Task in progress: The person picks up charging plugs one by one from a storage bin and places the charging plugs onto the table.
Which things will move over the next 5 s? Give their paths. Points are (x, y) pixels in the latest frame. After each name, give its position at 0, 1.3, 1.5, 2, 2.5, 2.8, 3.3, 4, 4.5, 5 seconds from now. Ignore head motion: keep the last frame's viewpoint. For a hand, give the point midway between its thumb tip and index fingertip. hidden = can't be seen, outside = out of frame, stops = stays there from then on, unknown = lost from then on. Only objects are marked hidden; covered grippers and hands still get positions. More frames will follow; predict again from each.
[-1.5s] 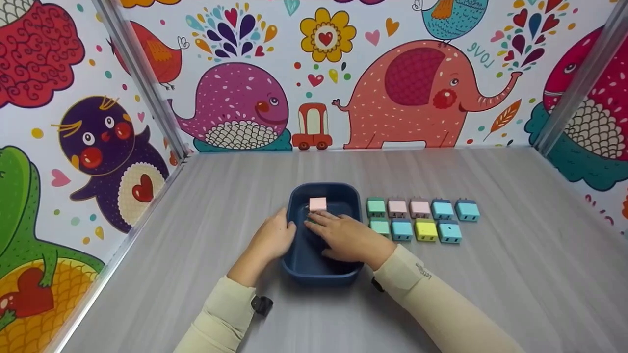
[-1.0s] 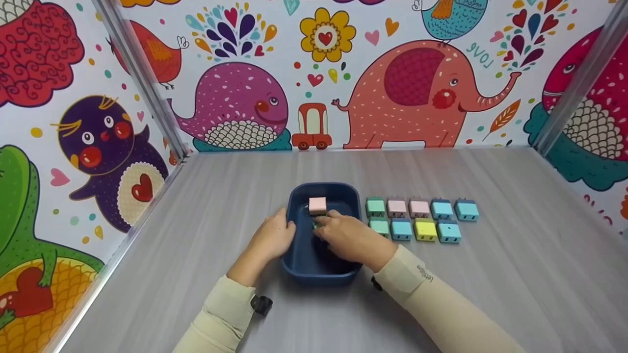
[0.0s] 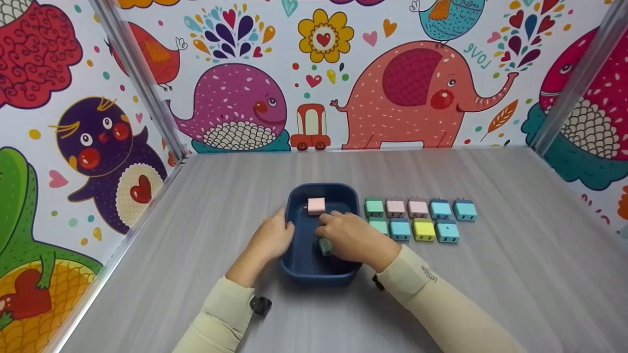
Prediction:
green charging plug: (326, 246) (328, 243) (329, 242) (338, 235) (364, 216) (386, 209) (426, 210) (470, 218) (474, 224) (472, 230)
right hand: (323, 245) (324, 249) (324, 248) (333, 244) (358, 225) (379, 219) (418, 220) (459, 225) (467, 229) (465, 235)

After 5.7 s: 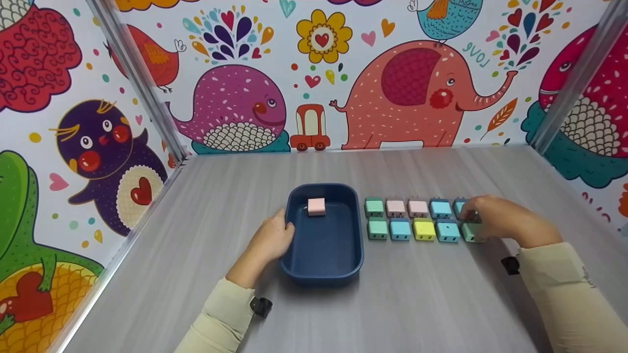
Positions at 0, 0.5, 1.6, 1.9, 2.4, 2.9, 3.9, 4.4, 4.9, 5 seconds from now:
right hand: (464, 236) (464, 237) (468, 236) (467, 236) (468, 233) (468, 228) (441, 220) (404, 216) (353, 220) (346, 224)

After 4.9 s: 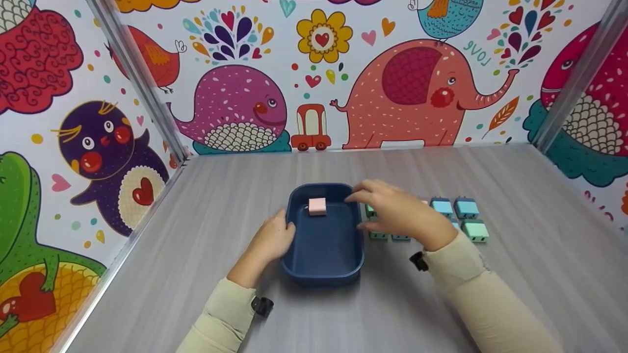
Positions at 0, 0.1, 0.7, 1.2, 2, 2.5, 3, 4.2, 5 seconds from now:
pink charging plug: (317, 206) (317, 206) (317, 206) (316, 209) (319, 214) (324, 226) (326, 231) (336, 231) (373, 226)
right hand: (354, 220) (347, 224) (321, 220) (313, 218) (318, 220) (323, 228) (324, 233) (329, 241) (367, 235)

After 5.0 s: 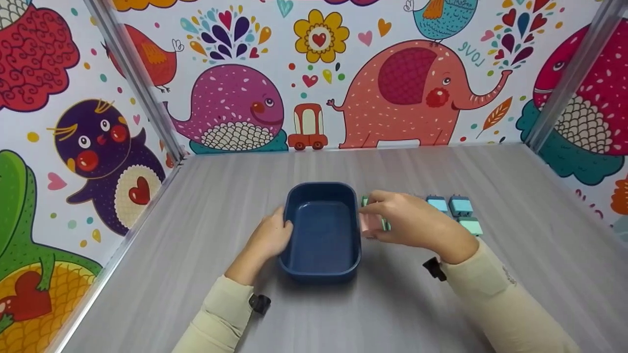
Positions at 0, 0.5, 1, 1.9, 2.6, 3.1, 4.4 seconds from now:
pink charging plug: (370, 224) (377, 231) (377, 239) (377, 249) stops
right hand: (363, 232) (374, 241) (374, 248) (377, 251) (375, 255) (376, 256) (403, 190)

